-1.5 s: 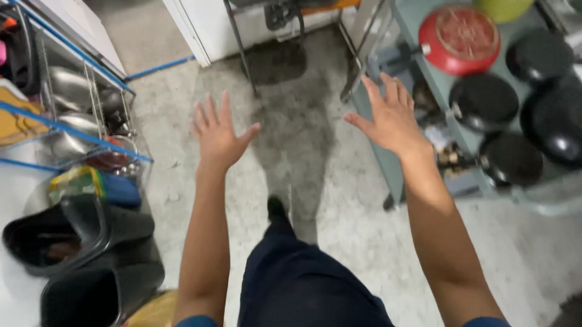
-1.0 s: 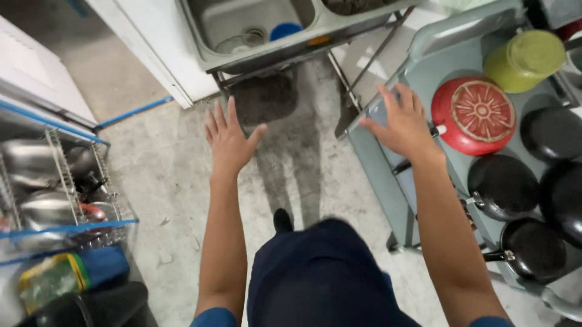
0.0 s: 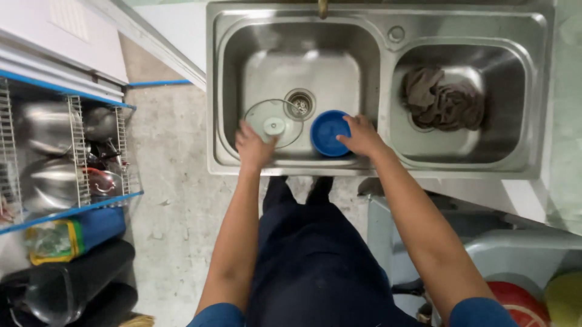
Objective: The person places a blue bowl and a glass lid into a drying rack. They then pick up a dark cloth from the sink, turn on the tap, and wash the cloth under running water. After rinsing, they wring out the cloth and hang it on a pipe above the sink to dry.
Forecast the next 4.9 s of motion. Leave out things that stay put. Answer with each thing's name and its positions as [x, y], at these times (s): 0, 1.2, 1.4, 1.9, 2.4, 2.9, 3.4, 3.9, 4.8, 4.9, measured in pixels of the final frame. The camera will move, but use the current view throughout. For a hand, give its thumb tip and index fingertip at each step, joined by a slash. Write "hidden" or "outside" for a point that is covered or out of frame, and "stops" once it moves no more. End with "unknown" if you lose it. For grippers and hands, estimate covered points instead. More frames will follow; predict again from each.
blue plastic bowl: [332, 134] [377, 141] [397, 245] outside outside outside outside outside outside outside
glass lid with white knob: [274, 124] [331, 104] [374, 182] outside outside outside outside outside outside outside
left hand: [279, 139]/[245, 120] [315, 114]/[317, 94] [350, 184]/[355, 165] outside outside outside outside outside outside outside
right hand: [338, 138]/[346, 115] [376, 155]/[396, 125] [395, 266]/[428, 249] outside outside outside outside outside outside outside

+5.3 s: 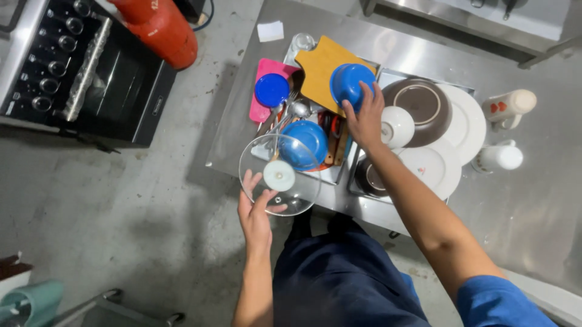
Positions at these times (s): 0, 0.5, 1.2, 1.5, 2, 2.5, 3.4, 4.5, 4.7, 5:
glass lid with white knob: [279, 174] [389, 182] [405, 209] [389, 161] [341, 119] [333, 129] [333, 133] [339, 140] stops
left hand: [268, 192]/[248, 172] [354, 175]/[362, 158] [365, 195]/[376, 179] [269, 180]/[272, 171] [240, 267]/[244, 273] [240, 237]/[242, 237] [260, 182]/[256, 180] outside outside outside
right hand: [343, 104]/[364, 82] [412, 180]/[391, 168] [406, 202]/[395, 184] [397, 164]/[391, 145] [352, 117]/[354, 114] [344, 125]/[348, 121] [347, 119]/[355, 132] outside/[202, 314] outside outside

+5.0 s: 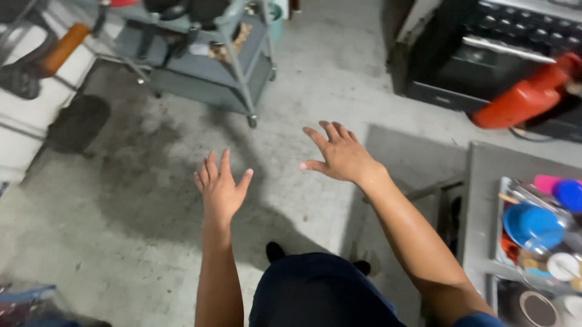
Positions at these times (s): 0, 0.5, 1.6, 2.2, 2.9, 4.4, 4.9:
left hand: [249, 172]/[224, 151] [152, 221]/[122, 212] [164, 229]/[158, 243] outside outside outside outside
right hand: [303, 167]/[307, 127] [183, 174]/[174, 152] [77, 66]/[98, 68] [2, 41]/outside outside [18, 3]/outside outside

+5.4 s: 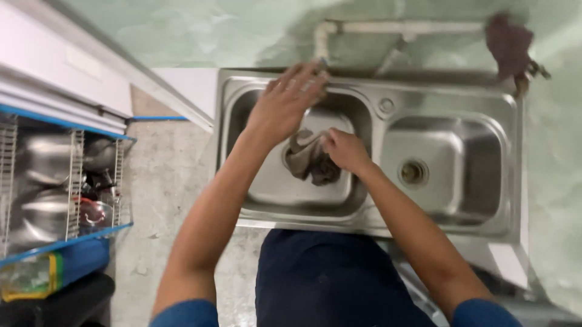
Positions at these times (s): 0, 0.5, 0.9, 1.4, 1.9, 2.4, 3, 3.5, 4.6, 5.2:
dark brown cloth: [311, 156] [317, 152] [320, 157] [321, 150] [328, 128] [316, 127] [307, 143] [310, 135] [308, 121] [307, 143]
brass tap handle: [321, 73] [341, 63] [321, 63] [327, 66] [305, 64] stops
left hand: [309, 106]/[324, 73] [341, 75]/[350, 58] [324, 83]/[331, 36] [330, 52]/[325, 44] [312, 102]/[310, 106] [298, 120]/[288, 114] [326, 84]/[325, 86] [267, 100]/[274, 100] [290, 106]/[301, 111] [312, 129]/[294, 95]
right hand: [322, 141]/[328, 141] [310, 109]/[310, 99] [307, 103]/[309, 82] [321, 97]/[322, 80] [367, 95]/[366, 86] [342, 105]/[345, 99] [331, 103]/[337, 93] [326, 111]/[318, 105] [288, 109]/[292, 101] [288, 112]/[296, 121]

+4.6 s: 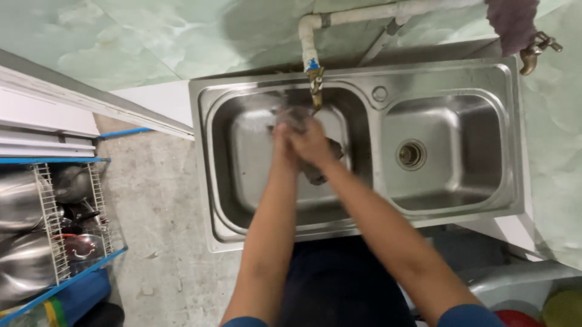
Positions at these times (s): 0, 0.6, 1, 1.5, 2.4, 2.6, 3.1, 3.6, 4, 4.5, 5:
dark brown cloth: [302, 129] [307, 156] [292, 141] [313, 150] [303, 157] [303, 154] [284, 137] [302, 156] [295, 151] [290, 134] [304, 155]
left hand: [279, 113]/[291, 115] [312, 144]/[286, 108] [268, 121]/[267, 112] [290, 122]/[302, 122] [286, 115]/[298, 114] [285, 117]/[301, 115] [225, 117]/[242, 108] [283, 122]/[297, 126] [284, 160]/[267, 127] [265, 125]/[267, 107] [291, 119]/[294, 123]
right hand: [283, 127]/[285, 116] [282, 126]/[290, 133] [297, 158]/[306, 152] [292, 117]/[286, 113] [279, 101]/[284, 118] [283, 92]/[289, 106] [311, 136]/[308, 121] [283, 103]/[287, 114] [293, 137]/[290, 121] [336, 134]/[341, 125] [277, 104]/[279, 123]

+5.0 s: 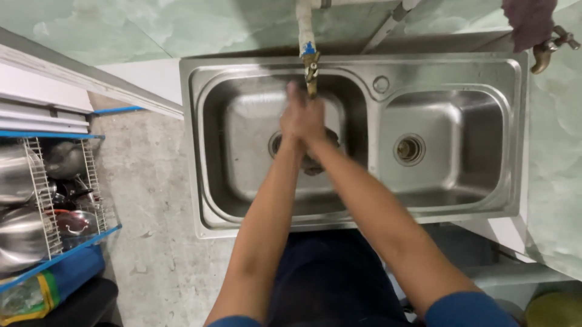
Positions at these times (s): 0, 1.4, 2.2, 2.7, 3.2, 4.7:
dark brown cloth: [314, 144] [310, 139] [296, 125] [300, 122] [319, 149] [303, 125]
left hand: [302, 106]/[304, 109] [315, 132]/[310, 114] [258, 96]/[267, 93] [229, 84]/[240, 89] [319, 106]/[319, 102] [296, 88]/[292, 89]
right hand: [291, 89]/[291, 109] [303, 104]/[308, 110] [305, 114]/[302, 88] [331, 121]/[334, 125] [313, 88]/[317, 87] [300, 119]/[300, 107]

